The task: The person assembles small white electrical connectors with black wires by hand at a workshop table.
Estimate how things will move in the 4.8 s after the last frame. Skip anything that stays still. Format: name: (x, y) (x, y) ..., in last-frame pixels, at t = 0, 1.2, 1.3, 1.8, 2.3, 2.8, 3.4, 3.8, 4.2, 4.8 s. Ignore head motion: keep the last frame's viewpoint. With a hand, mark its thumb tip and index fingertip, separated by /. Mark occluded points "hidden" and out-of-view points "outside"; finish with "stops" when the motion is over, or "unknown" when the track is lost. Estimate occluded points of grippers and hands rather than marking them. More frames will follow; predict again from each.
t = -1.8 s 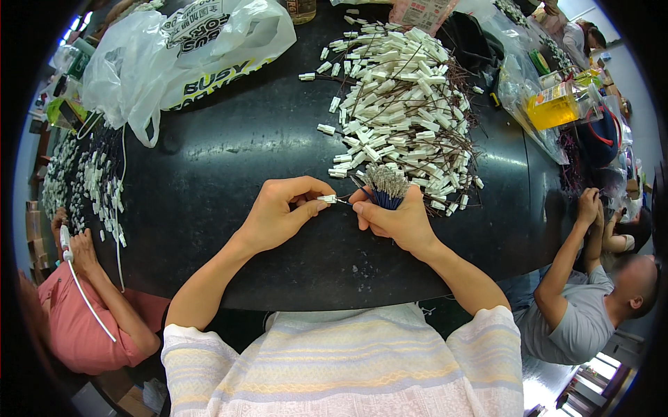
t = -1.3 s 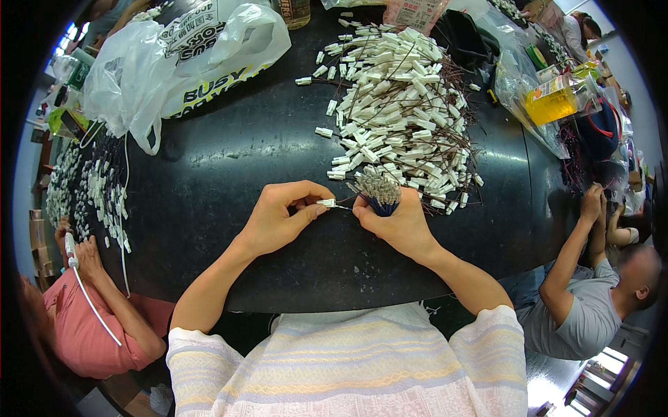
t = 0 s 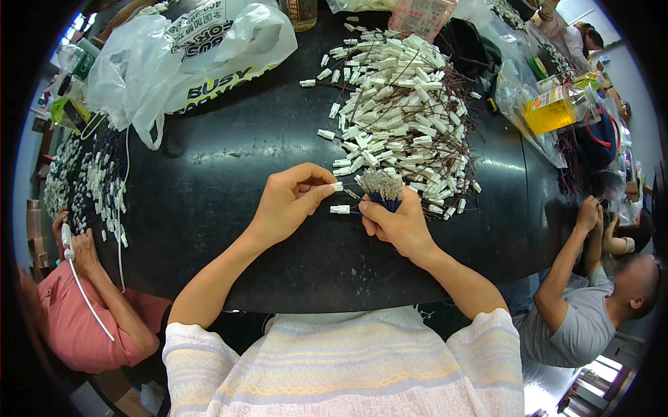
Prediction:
bundle of dark blue wires with metal terminals: (384, 193) (383, 195) (384, 194) (378, 195) (372, 200) (375, 196) (378, 193) (379, 193) (380, 191) (386, 194)
white connector with wire: (340, 210) (338, 217) (339, 216) (336, 220) (339, 230) (336, 228) (337, 226) (338, 230) (342, 233) hidden
white connector with wire: (335, 187) (343, 209) (344, 208) (339, 212) (338, 223) (338, 219) (338, 217) (337, 221) (340, 223) hidden
white connector with wire: (341, 171) (341, 172) (342, 172) (331, 196) (340, 212) (337, 208) (339, 209) (336, 213) (339, 216) hidden
white connector with wire: (341, 163) (341, 163) (341, 163) (341, 163) (341, 163) (341, 163) (332, 195) (331, 200) (336, 206) (343, 214)
left hand: (330, 189)/(331, 182) (337, 185)/(338, 174) (337, 179)/(338, 169) (327, 200)/(325, 191) (331, 214)/(334, 209) (332, 188)/(335, 177) (327, 199)/(325, 192) (325, 204)/(327, 196) (327, 210)/(331, 201) (336, 182)/(341, 166)
right hand: (363, 203)/(363, 202) (361, 209)/(363, 211) (363, 207)/(364, 208) (359, 205)/(359, 209) (355, 214)/(353, 215) (358, 211)/(357, 203) (361, 208)/(358, 203) (360, 213)/(361, 207) (363, 214)/(364, 212) (368, 218)/(369, 208)

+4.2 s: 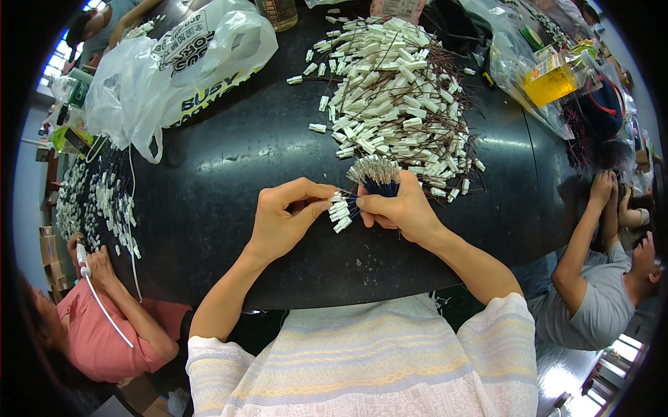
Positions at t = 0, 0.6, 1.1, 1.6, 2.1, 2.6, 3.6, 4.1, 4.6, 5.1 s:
bundle of dark blue wires with metal terminals: (378, 178) (384, 181) (375, 185) (370, 188) (370, 190) (375, 181) (374, 183) (367, 191) (373, 184) (374, 191)
white connector with wire: (345, 153) (345, 153) (322, 177) (329, 194) (341, 205) (330, 202) hidden hidden hidden hidden
white connector with wire: hidden hidden (315, 164) (315, 164) (315, 164) (308, 165) (340, 207) (335, 217) hidden hidden
white connector with wire: hidden hidden hidden hidden hidden hidden hidden hidden (321, 179) (324, 200)
left hand: (327, 203)/(329, 194) (333, 174)/(337, 157) (315, 177)/(317, 171) (320, 190)/(328, 186) (332, 203)/(336, 200) (309, 166)/(306, 155) (333, 210)/(335, 202) (337, 167)/(356, 150) (320, 185)/(323, 173) (321, 207)/(325, 193)
right hand: (362, 204)/(363, 202) (368, 207)/(368, 197) (357, 203)/(356, 199) (356, 208)/(355, 205) (356, 211)/(354, 208) (358, 203)/(358, 198) (357, 206)/(359, 201) (352, 214)/(357, 213) (356, 200)/(354, 195) (356, 208)/(354, 204)

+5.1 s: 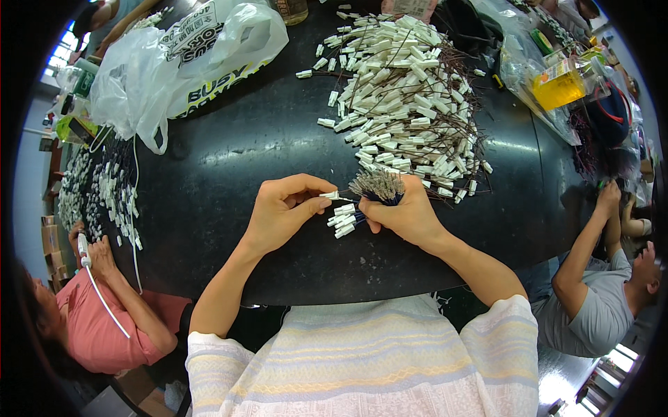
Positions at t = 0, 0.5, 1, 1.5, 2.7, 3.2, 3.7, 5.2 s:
bundle of dark blue wires with metal terminals: (380, 189) (373, 193) (372, 189) (375, 178) (381, 177) (382, 177) (384, 176) (376, 181)
white connector with wire: (330, 196) (344, 209) (337, 202) hidden hidden hidden hidden hidden
white connector with wire: (326, 123) (326, 123) (329, 122) (332, 183) (335, 188) (334, 186) (341, 196) hidden
white connector with wire: hidden hidden hidden (339, 141) (339, 141) (339, 141) (339, 141) (343, 195)
left hand: (327, 203)/(331, 190) (338, 211)/(345, 200) (323, 145)/(330, 131) (326, 186)/(328, 176) (328, 194)/(330, 185) (327, 191)/(329, 181) (330, 200)/(335, 189) (333, 196)/(338, 185)
right hand: (362, 205)/(360, 201) (358, 213)/(355, 207) (360, 209)/(357, 200) (361, 196)/(356, 191) (364, 195)/(361, 187) (363, 195)/(360, 187) (364, 195)/(361, 191) (361, 199)/(358, 192)

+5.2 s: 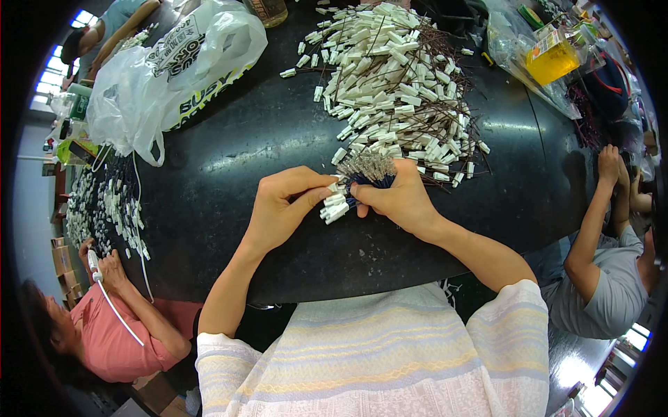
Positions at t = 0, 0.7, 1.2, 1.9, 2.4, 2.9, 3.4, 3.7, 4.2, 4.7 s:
white connector with wire: (339, 156) (340, 155) (325, 180) (333, 191) (344, 193) (342, 183) hidden hidden hidden hidden
white connector with wire: hidden hidden hidden (344, 132) (344, 132) (330, 136) (323, 169) (323, 169) (334, 186) (336, 191)
left hand: (327, 189)/(332, 178) (335, 157)/(337, 141) (324, 183)/(329, 174) (324, 197)/(325, 188) (330, 195)/(339, 191) (330, 143)/(327, 134) (315, 174)/(320, 165) (315, 175)/(318, 164) (325, 189)/(329, 178) (328, 194)/(334, 185)

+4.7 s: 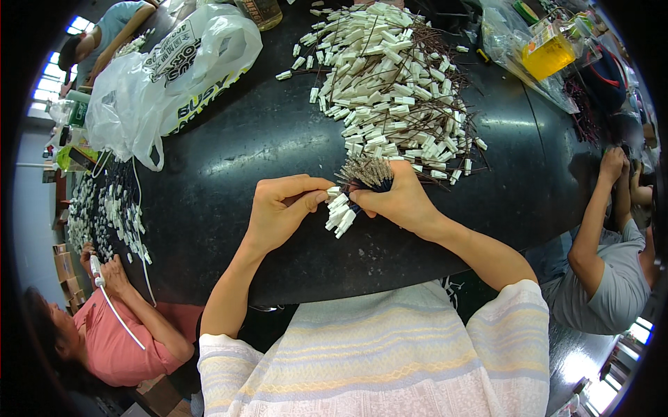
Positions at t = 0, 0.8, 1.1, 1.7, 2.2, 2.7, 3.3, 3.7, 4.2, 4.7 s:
bundle of dark blue wires with metal terminals: (368, 175) (368, 172) (374, 164) (372, 167) (368, 175) (370, 175) (366, 179) (363, 186) (357, 197) (392, 156)
bunch of white connectors with blue and brown wires: hidden hidden hidden hidden hidden hidden hidden (333, 212) (331, 215) (259, 175)
white connector with wire: hidden (329, 106) (324, 120) (322, 179) (325, 184) (337, 196) (337, 200) hidden hidden hidden
left hand: (325, 195)/(331, 187) (331, 114)/(330, 101) (320, 122)/(313, 114) (312, 178)/(321, 174) (316, 183)/(324, 177) (328, 198)/(336, 192) (328, 199)/(332, 193) (343, 221)/(338, 166) (338, 217)/(340, 188) (271, 181)/(278, 171)
right hand: (355, 196)/(353, 192) (354, 190)/(354, 182) (361, 185)/(357, 177) (356, 187)/(355, 180) (353, 194)/(351, 185) (355, 195)/(354, 190) (351, 198)/(351, 197) (344, 204)/(345, 200) (350, 212)/(342, 198) (369, 164)/(362, 172)

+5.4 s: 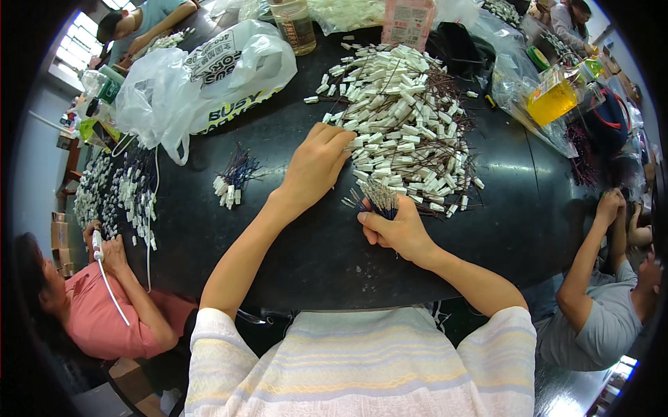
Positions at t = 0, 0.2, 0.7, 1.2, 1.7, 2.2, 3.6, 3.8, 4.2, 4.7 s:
bundle of dark blue wires with metal terminals: (381, 202) (393, 191) (389, 196) (386, 198) (386, 198) (391, 191) stops
white connector with wire: (353, 145) (344, 161) (337, 200) (340, 203) (352, 212) (349, 208) (353, 210) (355, 216) stops
white connector with wire: hidden hidden hidden hidden hidden (347, 155) (348, 201) (353, 207) stops
left hand: (345, 155)/(350, 136) (338, 169)/(339, 160) (334, 207)/(328, 202) (333, 210)/(329, 205) (342, 215)/(339, 213) (344, 161)/(346, 148) (336, 206)/(340, 197) (339, 210)/(346, 203) stops

